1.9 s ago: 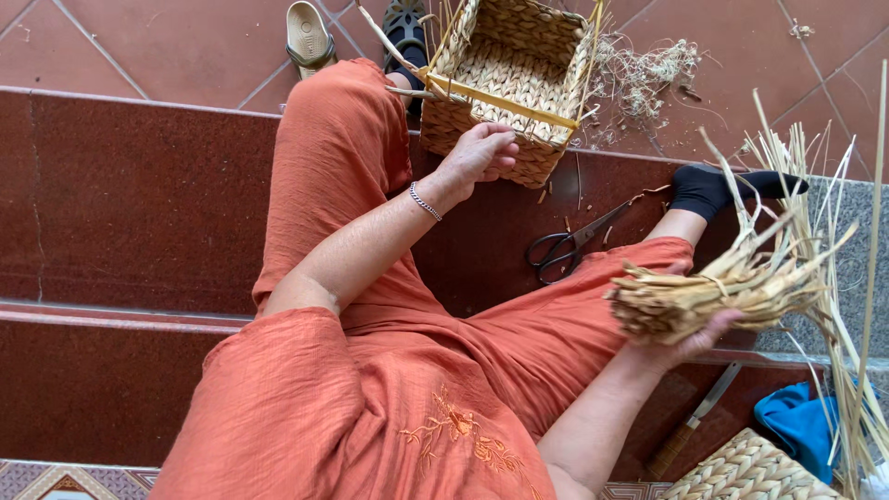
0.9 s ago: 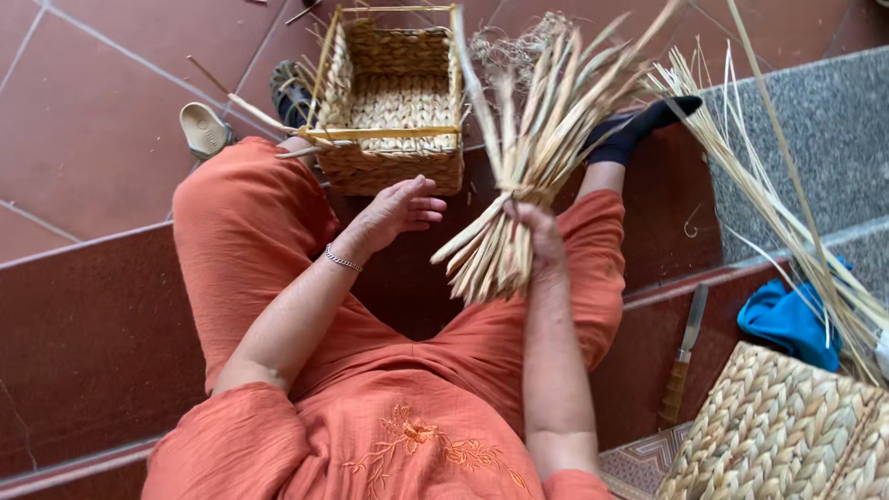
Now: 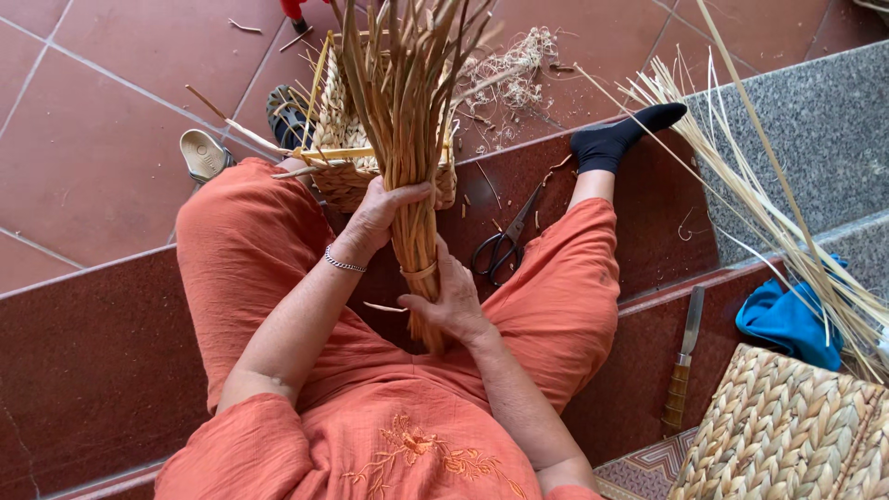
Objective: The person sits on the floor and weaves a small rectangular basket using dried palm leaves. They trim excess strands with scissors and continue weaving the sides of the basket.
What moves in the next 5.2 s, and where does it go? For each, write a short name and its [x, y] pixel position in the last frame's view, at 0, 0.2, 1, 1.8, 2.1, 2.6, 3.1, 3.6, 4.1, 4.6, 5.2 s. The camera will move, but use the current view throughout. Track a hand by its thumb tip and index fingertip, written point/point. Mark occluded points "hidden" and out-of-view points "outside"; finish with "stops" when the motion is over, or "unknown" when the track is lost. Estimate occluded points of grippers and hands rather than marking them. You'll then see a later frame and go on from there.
tied bundle of dried brown leaf stalks: [407, 174] [391, 179] [365, 174] [371, 180] [380, 191] [397, 199] [406, 202] [410, 205] [411, 205] [403, 204] [402, 203]
large black-handled scissors: [511, 236] [511, 236] [509, 231] [484, 234] [495, 246] [511, 252] [530, 243] [527, 252] [520, 253] [566, 267] [540, 265]
left hand: [426, 187]/[431, 179] [410, 196]/[411, 188] [389, 195]/[386, 192] [393, 212]/[391, 198] [400, 220]/[401, 199] [411, 232]/[414, 213] stops
right hand: [409, 290]/[438, 234] [457, 239]/[453, 229] [479, 242]/[519, 229] [486, 277]/[471, 224] [490, 286]/[489, 234] [505, 283]/[495, 245] [500, 275]/[536, 224] [504, 277]/[533, 231] [503, 280]/[525, 241] [557, 298]/[552, 261] [561, 304]/[537, 252]

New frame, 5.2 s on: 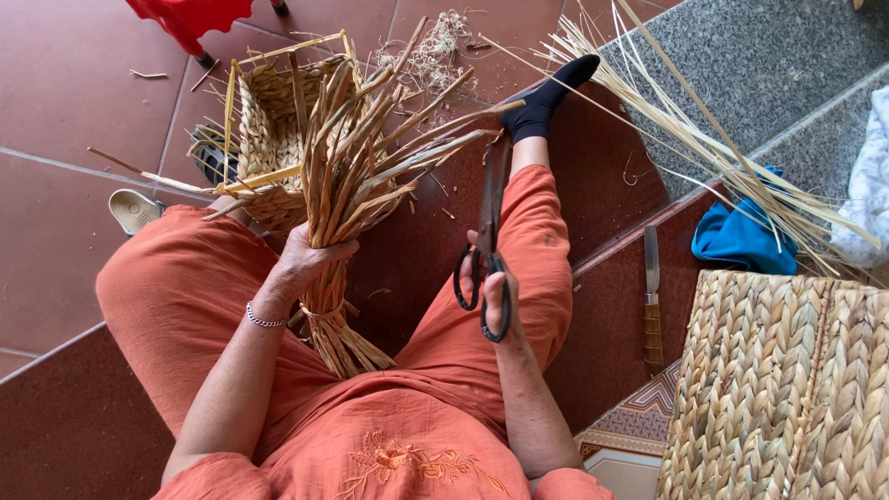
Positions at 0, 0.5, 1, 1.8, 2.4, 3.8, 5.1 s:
tied bundle of dried brown leaf stalks: [335, 215] [341, 221] [328, 213] [324, 217] [335, 224] [306, 224] [322, 225]
large black-handled scissors: [488, 243] [495, 223] [486, 246] [482, 248] [448, 258] [477, 255] [469, 228]
left hand: [356, 246]/[353, 226] [361, 253]/[361, 233] [350, 239]/[349, 241] [345, 241]/[345, 243] [354, 252]/[356, 246] [312, 237]/[335, 233] [332, 250]/[348, 242]
right hand: [503, 277]/[475, 231] [490, 251]/[479, 214] [487, 270]/[475, 236] [480, 278]/[466, 248] [462, 267]/[435, 248] [474, 282]/[461, 251] [483, 245]/[454, 226]

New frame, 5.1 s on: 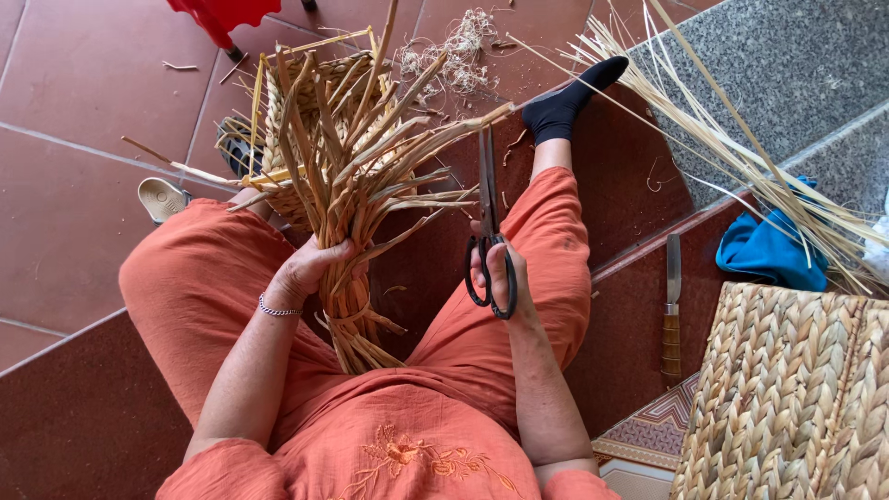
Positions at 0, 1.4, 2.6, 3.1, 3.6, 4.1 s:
tied bundle of dried brown leaf stalks: [343, 219] [347, 221] [359, 213] [356, 211] [360, 219] [391, 225]
large black-handled scissors: [490, 229] [513, 229] [456, 237] [435, 245] [426, 254] [426, 254]
left hand: [352, 245]/[367, 238] [354, 248]/[369, 240] [367, 231]/[371, 225] [358, 219]/[373, 233] [379, 232]/[384, 226] [381, 225]/[386, 219]
right hand: [503, 247]/[474, 226] [516, 246]/[491, 230] [438, 224]/[459, 229] [418, 251]/[436, 237] [389, 259]/[400, 230] [415, 223]/[416, 206]

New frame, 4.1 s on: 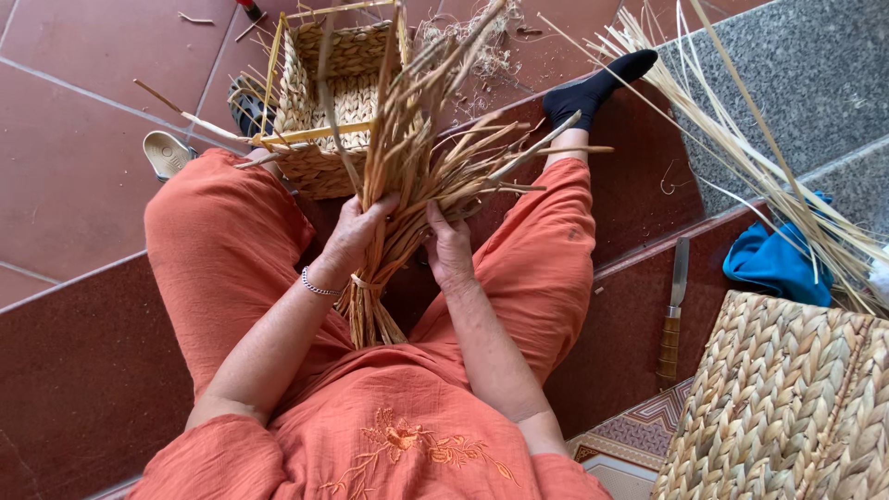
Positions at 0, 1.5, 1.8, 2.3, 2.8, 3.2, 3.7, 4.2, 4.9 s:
tied bundle of dried brown leaf stalks: [403, 197] [410, 210] [412, 222] [368, 190] [312, 164] [313, 170] [328, 189] [344, 197] [369, 200]
large black-handled scissors: [438, 228] [438, 228] [438, 228] [438, 228] [438, 213] [444, 197] [446, 215] [463, 222] [462, 219]
left hand: [393, 195]/[398, 191] [407, 236]/[420, 216] [408, 253]/[429, 230] [387, 204]/[390, 203] [343, 175]/[345, 177] [344, 180]/[345, 180] [358, 202]/[357, 193] [370, 215]/[369, 199] [389, 228]/[387, 203]
right hand: [429, 196]/[430, 180] [414, 221]/[418, 199] [414, 231]/[412, 218] [410, 213]/[418, 187] [421, 235]/[455, 217] [433, 185]/[463, 188] [462, 234]/[442, 200] [466, 237]/[453, 212] [458, 234]/[451, 211]

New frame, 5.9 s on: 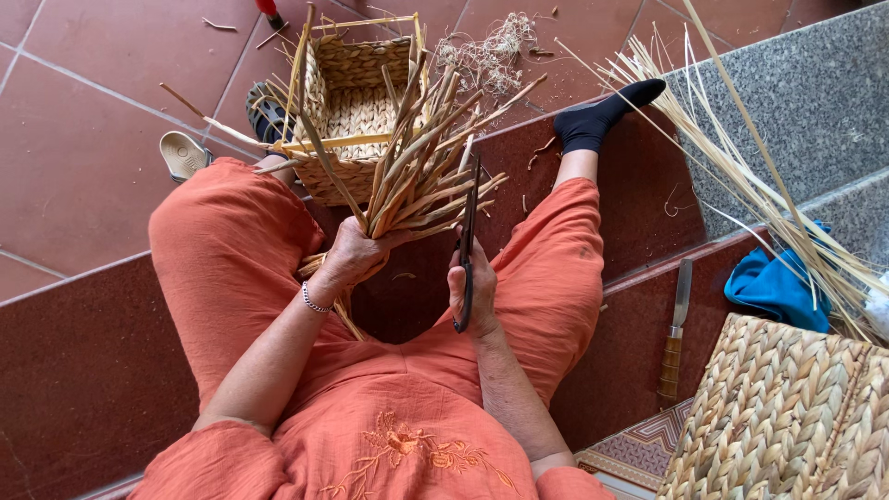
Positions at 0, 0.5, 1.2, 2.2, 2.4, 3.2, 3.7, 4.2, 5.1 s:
tied bundle of dried brown leaf stalks: [389, 211] [391, 210] [388, 210] [393, 214] [394, 215] [401, 222] [408, 223] [407, 226] [418, 237]
large black-handled scissors: [467, 243] [473, 250] [455, 260] [451, 256] [451, 259] [479, 255] [502, 245] [452, 268] [459, 256]
left hand: [407, 235]/[403, 224] [410, 234]/[408, 220] [373, 196]/[400, 212] [399, 215]/[407, 217] [403, 218]/[408, 221] [406, 223]/[411, 226] [416, 227]/[419, 233] [401, 214]/[409, 229] [420, 236]/[415, 250]
right hand: [455, 268]/[462, 228] [465, 281]/[455, 245] [455, 289]/[439, 254] [448, 281]/[446, 254] [444, 278]/[442, 260] [492, 270]/[463, 246] [509, 256]/[483, 255] [459, 287]/[438, 264] [459, 270]/[444, 257]

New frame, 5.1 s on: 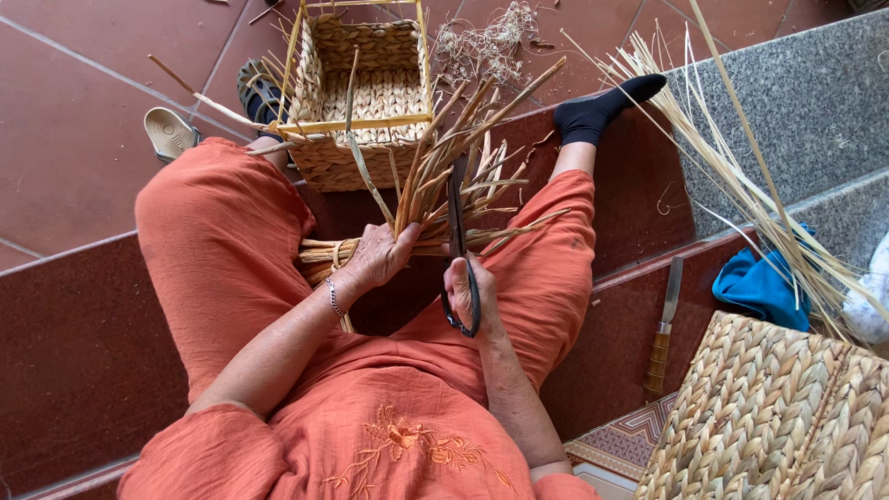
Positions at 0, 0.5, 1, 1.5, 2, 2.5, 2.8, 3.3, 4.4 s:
tied bundle of dried brown leaf stalks: [417, 226] [411, 223] [409, 224] [411, 225] [408, 222] [415, 227] [419, 229] [425, 231] [358, 180]
large black-handled scissors: [458, 247] [468, 262] [450, 253] [468, 258] [486, 254] [502, 239] [519, 243] [514, 229] [475, 240]
left hand: [419, 225]/[413, 240] [419, 223]/[414, 226] [428, 236]/[409, 204] [429, 245]/[417, 214] [419, 228]/[424, 227] [427, 242]/[422, 236] [424, 242]/[421, 221] [418, 242]/[424, 215] [353, 169]/[362, 164]
right hand: [459, 262]/[442, 248] [457, 280]/[448, 260] [423, 279]/[462, 241] [455, 275]/[457, 251] [484, 277]/[471, 245] [504, 261]/[491, 228] [507, 271]/[508, 230] [497, 246]/[514, 221] [454, 253]/[471, 222]

